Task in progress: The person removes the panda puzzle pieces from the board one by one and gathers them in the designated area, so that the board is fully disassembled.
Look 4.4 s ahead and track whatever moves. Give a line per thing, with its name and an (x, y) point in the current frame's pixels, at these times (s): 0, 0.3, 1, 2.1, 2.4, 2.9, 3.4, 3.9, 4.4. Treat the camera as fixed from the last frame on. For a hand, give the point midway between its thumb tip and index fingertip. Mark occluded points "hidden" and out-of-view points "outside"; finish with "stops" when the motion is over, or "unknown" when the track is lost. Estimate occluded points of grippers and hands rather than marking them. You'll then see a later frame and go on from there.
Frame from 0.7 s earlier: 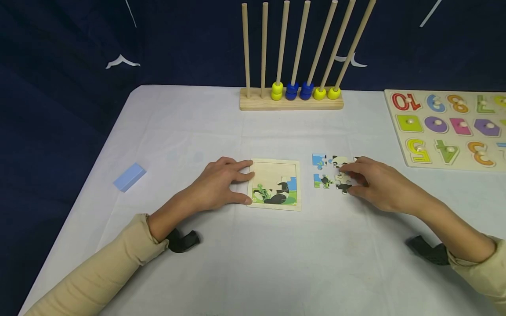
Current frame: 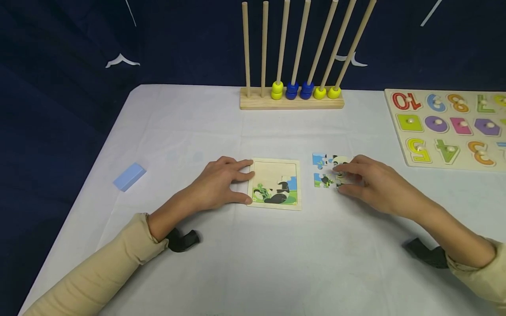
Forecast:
blue puzzle piece with black panda arm: (289, 184) (289, 184) (288, 185) (288, 184) (288, 184) (288, 183) (296, 180) (318, 181) (345, 181)
right hand: (341, 182) (324, 182) (291, 189) (295, 186) (295, 184) (295, 182) (302, 181) (322, 184) (350, 183)

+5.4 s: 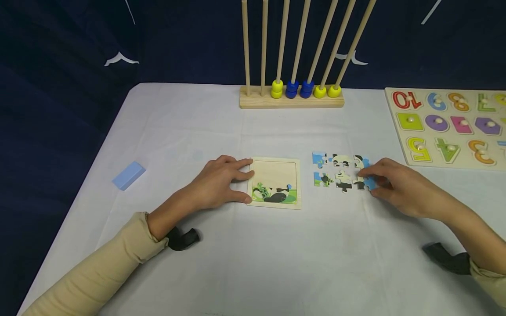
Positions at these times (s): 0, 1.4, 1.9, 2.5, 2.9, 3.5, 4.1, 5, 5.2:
right hand: (370, 185) (348, 184) (303, 191) (273, 195) (268, 192) (268, 193) (267, 191) (269, 187) (273, 189)

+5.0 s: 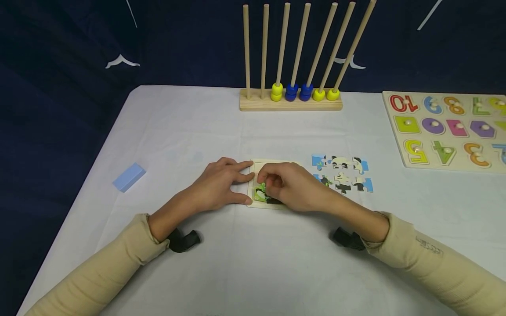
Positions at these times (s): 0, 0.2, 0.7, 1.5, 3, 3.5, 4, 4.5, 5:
green corner puzzle piece with bamboo: (261, 193) (266, 194) (287, 197) (322, 203) stops
right hand: (269, 189) (274, 190) (295, 193) (328, 199) (326, 204) (308, 200) (283, 204) (287, 203) (288, 202)

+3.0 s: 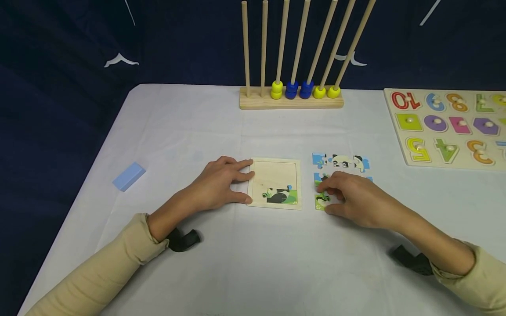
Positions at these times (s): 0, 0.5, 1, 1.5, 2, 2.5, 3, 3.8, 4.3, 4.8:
black panda leg edge puzzle piece: (276, 197) (276, 197) (276, 197) (275, 197) (275, 197) (273, 199) (272, 201) (289, 202) (314, 201) (343, 206)
right hand: (326, 203) (308, 199) (283, 203) (287, 202) (288, 202) (285, 203) (286, 203) (300, 204) (326, 203) (355, 208)

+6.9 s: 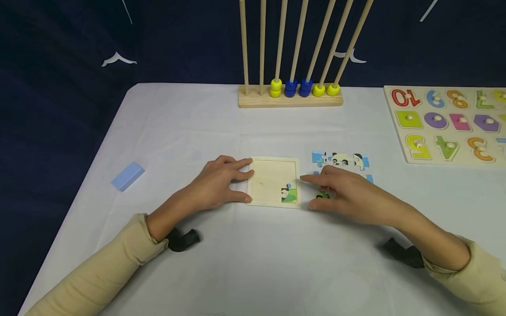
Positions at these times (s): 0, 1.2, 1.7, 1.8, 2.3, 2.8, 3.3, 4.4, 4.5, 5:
green grass corner puzzle piece: (289, 194) (289, 195) (289, 201) (290, 201) (290, 201) (290, 202) (291, 200) (340, 200) (349, 202) (368, 206)
right hand: (309, 193) (294, 197) (291, 202) (291, 204) (292, 203) (295, 205) (296, 201) (347, 203) (355, 204) (374, 209)

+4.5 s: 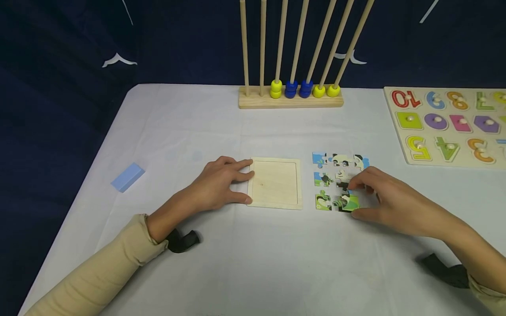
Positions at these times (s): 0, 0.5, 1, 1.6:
green grass corner puzzle piece: (349, 203) (368, 207) stops
right hand: (356, 205) (374, 210) (374, 209) unknown

